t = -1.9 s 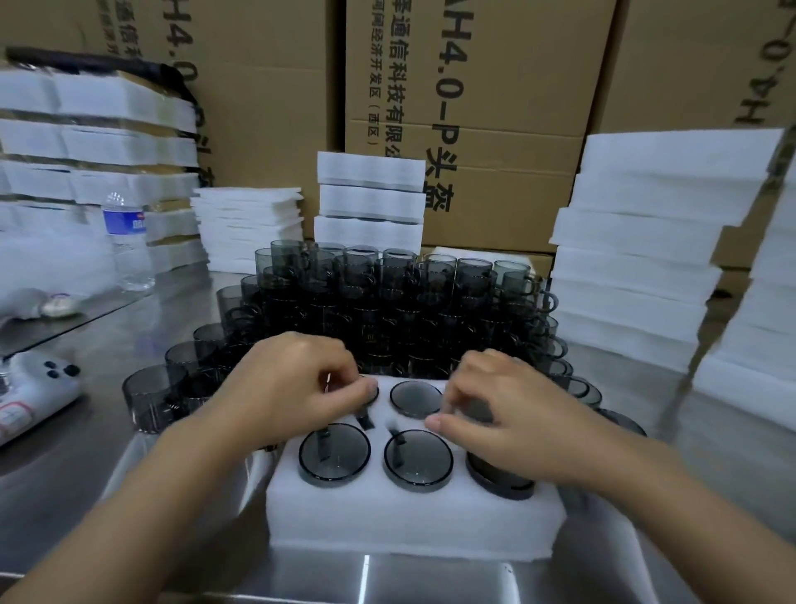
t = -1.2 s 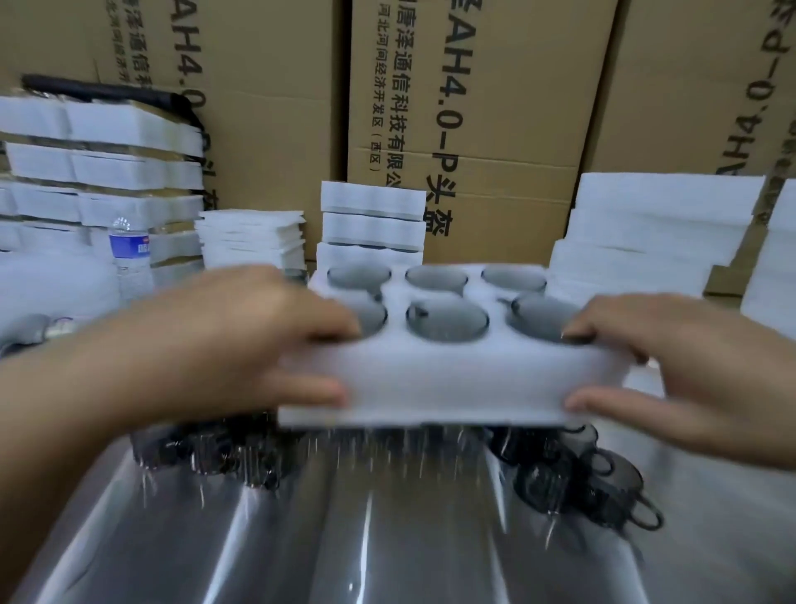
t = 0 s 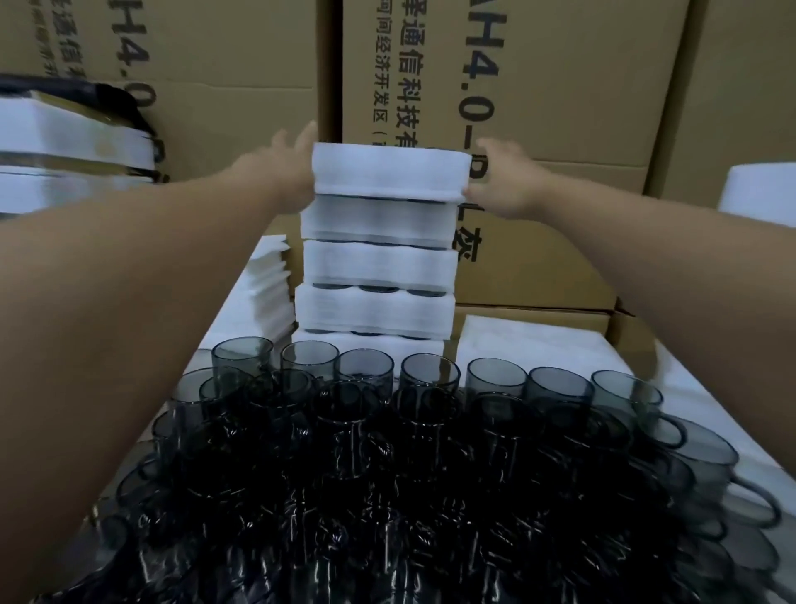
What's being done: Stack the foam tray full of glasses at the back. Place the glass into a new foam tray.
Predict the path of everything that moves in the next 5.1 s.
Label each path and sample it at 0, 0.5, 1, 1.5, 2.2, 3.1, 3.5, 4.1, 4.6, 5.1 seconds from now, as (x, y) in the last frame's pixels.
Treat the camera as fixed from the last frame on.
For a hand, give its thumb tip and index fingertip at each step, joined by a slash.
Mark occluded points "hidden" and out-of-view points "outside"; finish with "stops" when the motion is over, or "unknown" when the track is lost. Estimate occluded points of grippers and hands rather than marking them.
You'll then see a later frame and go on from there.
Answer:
white six-hole foam tray: (537, 349) (525, 344) (598, 209) outside outside outside stops
left hand: (297, 173)/(307, 120) (323, 259)/(340, 240) (480, 305)/(504, 268) unknown
right hand: (461, 187)/(478, 140) (587, 380)/(564, 357) (684, 244)/(613, 209) outside unknown

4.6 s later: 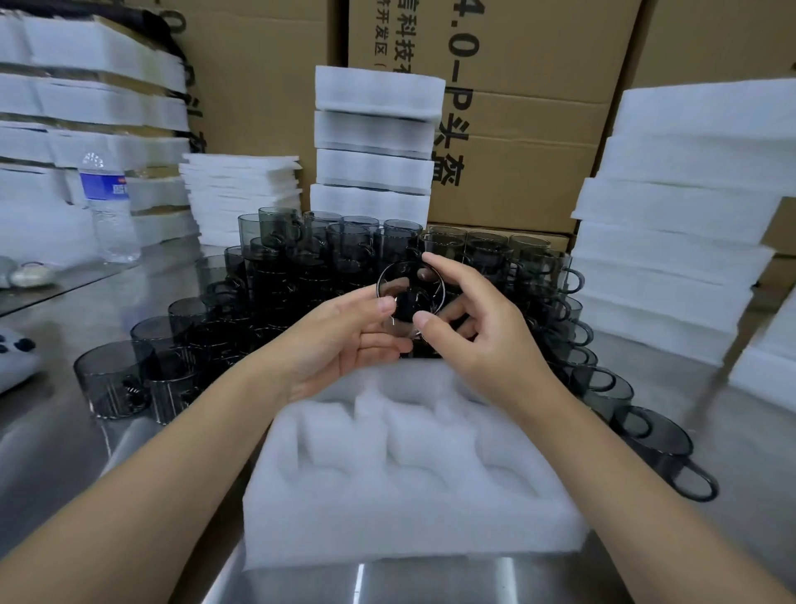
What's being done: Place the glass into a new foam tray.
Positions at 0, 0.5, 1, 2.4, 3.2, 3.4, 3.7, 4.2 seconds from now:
smoky glass mug: (412, 295) (413, 299) (401, 311) (334, 364) (341, 374) (346, 381) hidden hidden
left hand: (392, 301)/(416, 282) (394, 313)/(400, 282) (386, 298)/(394, 291) (329, 321)/(317, 345) (389, 377)/(403, 364) (400, 394)/(414, 374) (426, 418)/(431, 358) (421, 427)/(434, 376)
right hand: (419, 316)/(419, 251) (401, 338)/(414, 258) (392, 351)/(401, 267) (405, 323)/(394, 294) (399, 329)/(386, 305) (397, 331)/(385, 308) (389, 331)/(384, 318) (575, 405)/(616, 401)

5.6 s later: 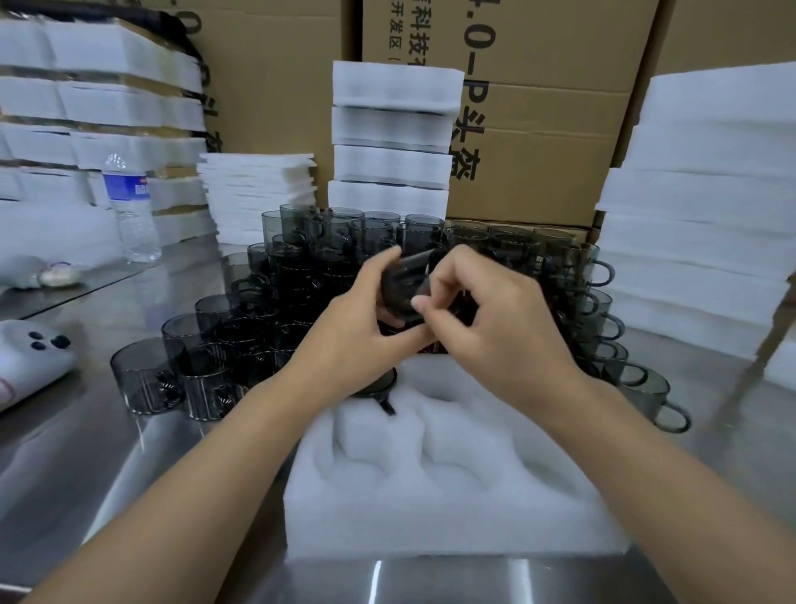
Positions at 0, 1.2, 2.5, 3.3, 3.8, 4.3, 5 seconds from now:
smoky glass mug: (412, 286) (423, 318) (450, 369) (444, 382) stops
left hand: (443, 330)/(415, 244) (428, 357)/(423, 290) (461, 375)/(469, 362) (457, 390)/(471, 366) (457, 389)/(472, 362) (311, 316)/(315, 328) (303, 369)/(267, 379)
right hand: (423, 301)/(438, 302) (448, 294)/(440, 309) (443, 327)/(443, 322) (449, 347)/(443, 359) stops

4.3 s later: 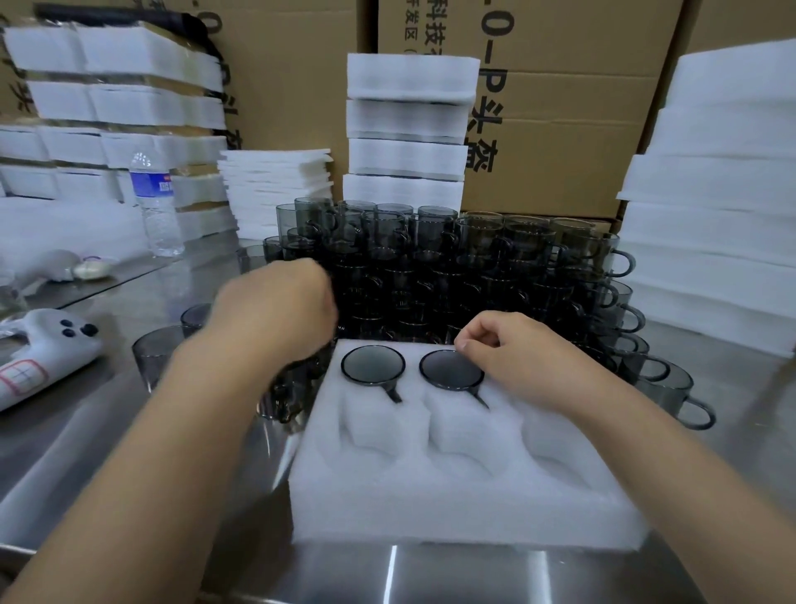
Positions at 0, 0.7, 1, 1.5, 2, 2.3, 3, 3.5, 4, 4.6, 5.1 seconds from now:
smoky glass mug: (289, 392) (294, 380) (389, 318) (482, 307) (490, 301) (486, 293) (478, 283) (484, 290) (530, 345) (534, 363) (532, 371)
left hand: (322, 306)/(326, 318) (312, 357)/(277, 365) (406, 287)/(379, 292) (490, 308)/(485, 288) (479, 307)/(472, 270) (468, 300)/(472, 262) (461, 287)/(467, 267) (470, 294)/(471, 273) (464, 287)/(478, 300) (468, 296)/(483, 306) (464, 311)/(477, 311)
right hand: (455, 339)/(452, 353) (455, 337)/(452, 352) (473, 294)/(457, 308) (481, 280)/(478, 274) (484, 276)/(473, 255) (491, 276)/(487, 252) (521, 266)/(480, 242) (448, 312)/(465, 237) (503, 357)/(493, 320) (478, 343)/(479, 331) (467, 318)/(516, 355)

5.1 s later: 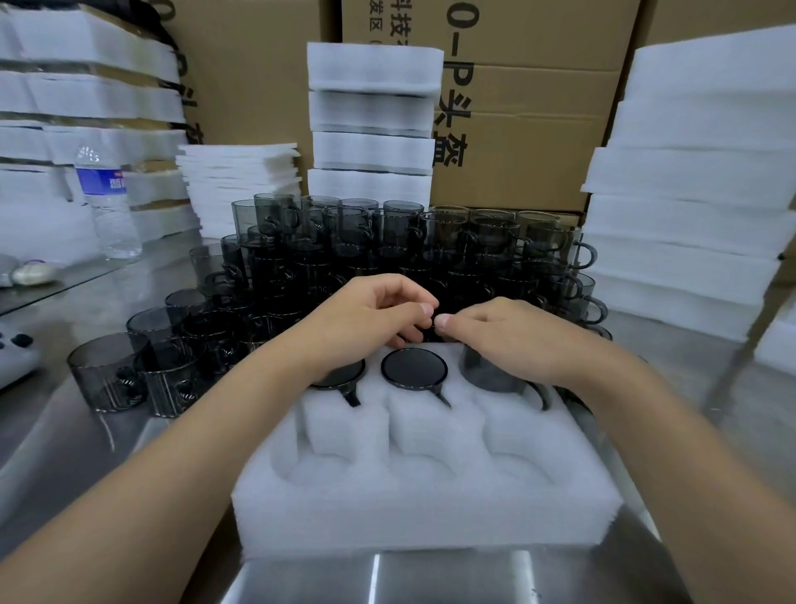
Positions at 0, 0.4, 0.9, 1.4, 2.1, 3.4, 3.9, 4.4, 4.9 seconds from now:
smoky glass mug: (495, 366) hidden hidden hidden hidden hidden (477, 376) stops
smoky glass mug: (107, 372) (107, 372) (107, 372) (107, 372) (138, 390) (198, 353) (287, 270) (379, 330) (374, 325)
left hand: (427, 307)/(440, 307) (424, 312)/(441, 316) (431, 319)/(441, 326) (428, 321)/(439, 324) (151, 351)/(158, 327) (202, 331)/(190, 326) (348, 282)/(314, 314) (390, 338)/(347, 340) (393, 362)/(388, 276)
right hand: (429, 314)/(480, 351) (418, 342)/(429, 359) (414, 348)/(442, 365) (415, 349)/(443, 371) (418, 347)/(433, 365) (420, 347)/(435, 368) (419, 318)/(428, 339) (413, 301)/(398, 284) (393, 349)/(398, 286)

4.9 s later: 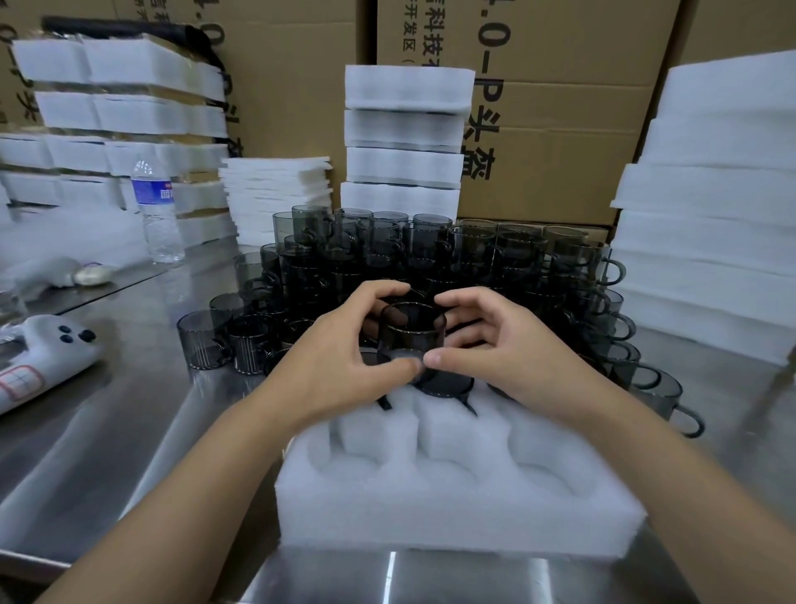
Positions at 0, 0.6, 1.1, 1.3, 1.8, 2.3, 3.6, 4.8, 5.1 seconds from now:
smoky glass mug: (410, 334) (414, 307) (426, 319) (425, 310) (437, 305) (428, 319) (373, 322) (322, 433) (323, 436)
left hand: (424, 369)/(420, 288) (412, 347)/(408, 260) (426, 362)/(426, 281) (412, 349)/(420, 275) (405, 339)/(403, 293) (435, 364)/(415, 285) (406, 363)/(356, 301) (325, 398)/(374, 330) (325, 411)/(380, 339)
right hand: (422, 357)/(428, 297) (434, 339)/(437, 292) (413, 370)/(426, 294) (420, 356)/(433, 279) (448, 340)/(445, 282) (448, 346)/(415, 282) (361, 352)/(409, 291) (349, 469)/(308, 378) (357, 467)/(307, 388)

